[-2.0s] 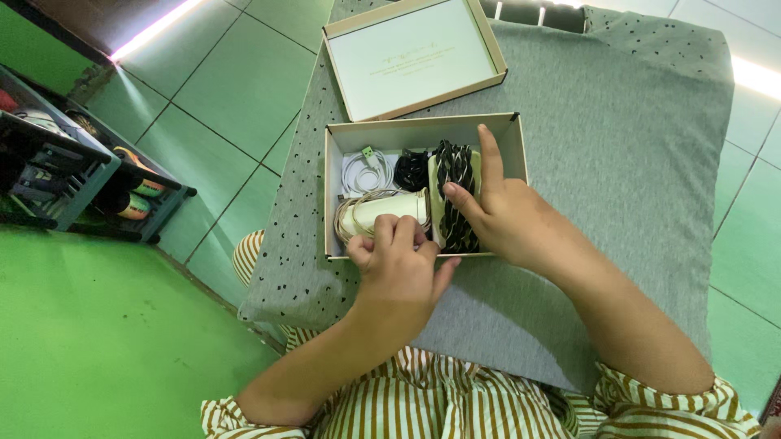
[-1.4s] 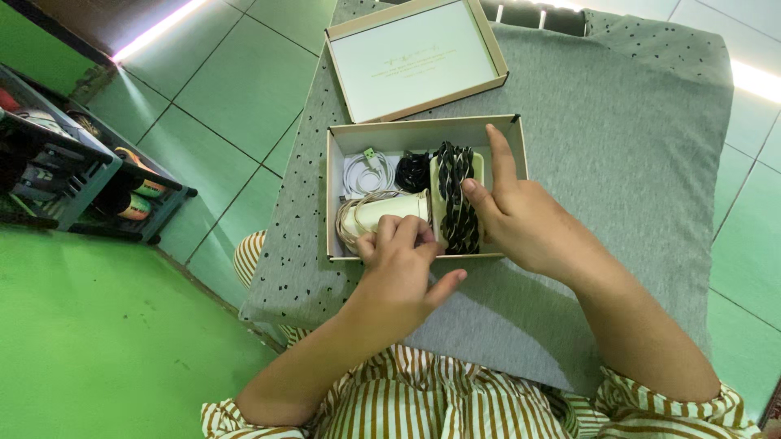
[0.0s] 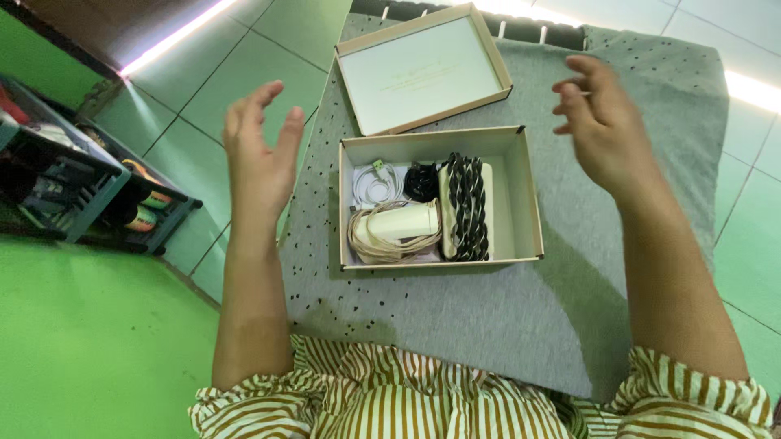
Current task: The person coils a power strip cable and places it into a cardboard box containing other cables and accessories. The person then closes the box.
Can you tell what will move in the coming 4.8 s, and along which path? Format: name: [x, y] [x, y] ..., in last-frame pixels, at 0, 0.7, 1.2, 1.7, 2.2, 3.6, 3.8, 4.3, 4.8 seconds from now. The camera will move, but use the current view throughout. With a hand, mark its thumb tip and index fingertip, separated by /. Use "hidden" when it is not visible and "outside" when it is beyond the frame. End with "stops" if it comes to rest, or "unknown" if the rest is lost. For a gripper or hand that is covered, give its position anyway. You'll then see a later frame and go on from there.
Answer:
cream JIMS HONEY box lid: [422, 71] [419, 72] [422, 46] [424, 62] [397, 97] [404, 31] [388, 75] [407, 202] [459, 66]
left hand: [299, 114]/[280, 88] [352, 124]/[345, 106] [334, 117]/[304, 60] [291, 120]/[303, 85] [259, 121]/[295, 101] [318, 133]/[296, 63] [281, 131]/[286, 76] [295, 152]/[329, 123] [297, 137]/[299, 71]
right hand: [567, 87]/[569, 59] [507, 120]/[498, 81] [530, 75]/[533, 55] [555, 109]/[588, 98] [529, 134]/[566, 116] [446, 167]/[432, 150] [484, 135]/[474, 88] [495, 157]/[501, 87] [592, 67]/outside

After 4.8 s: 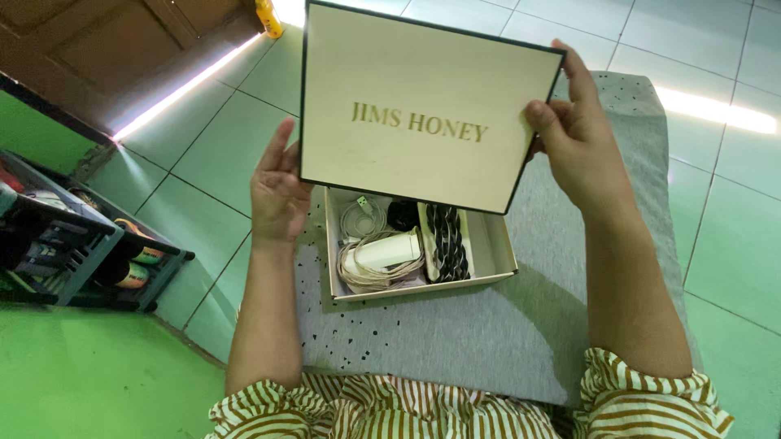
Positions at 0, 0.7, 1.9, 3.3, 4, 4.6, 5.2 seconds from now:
cream JIMS HONEY box lid: [421, 110] [429, 92] [383, 205] [416, 206] stops
left hand: [287, 176]/[288, 122] [321, 188]/[308, 127] [277, 309]/[276, 216] [361, 302]/[322, 207] [371, 288]/[330, 212] [370, 295]/[338, 222] [321, 282]/[338, 214]
right hand: [530, 104]/[554, 44] [487, 173]/[552, 42] [460, 265]/[469, 180] [491, 263]/[504, 202] [496, 269]/[500, 210] [504, 296]/[501, 216] [516, 276]/[490, 209]

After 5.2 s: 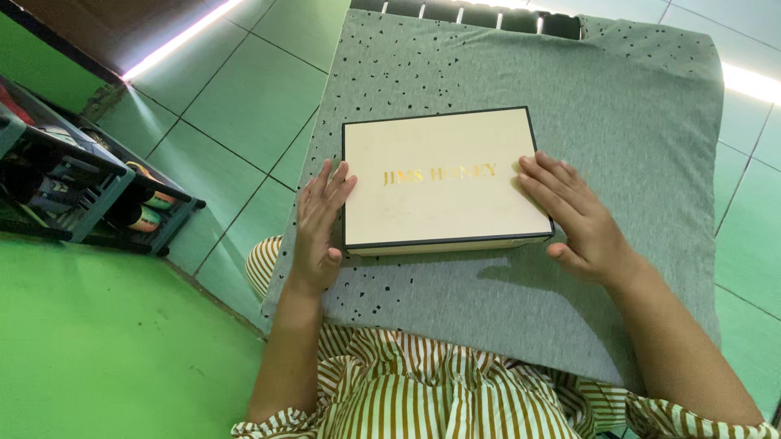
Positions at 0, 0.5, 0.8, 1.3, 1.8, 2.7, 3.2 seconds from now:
cream JIMS HONEY box lid: [443, 177] [445, 178] [443, 181] [442, 181] [446, 182] [452, 151] [453, 146]
cream cardboard box base: [445, 248] [445, 248] [445, 248] [445, 248] [449, 253] [451, 226] [451, 220]
left hand: [337, 251]/[354, 178] [345, 239]/[359, 183] [353, 234]/[359, 182] [355, 226]/[357, 184] [372, 260]/[354, 178] [360, 217]/[354, 185] [352, 215]/[345, 199]
right hand: [549, 254]/[523, 179] [536, 242]/[519, 183] [517, 230]/[517, 176] [518, 231]/[517, 179] [518, 255]/[523, 182] [517, 223]/[531, 170] [515, 220]/[535, 169]

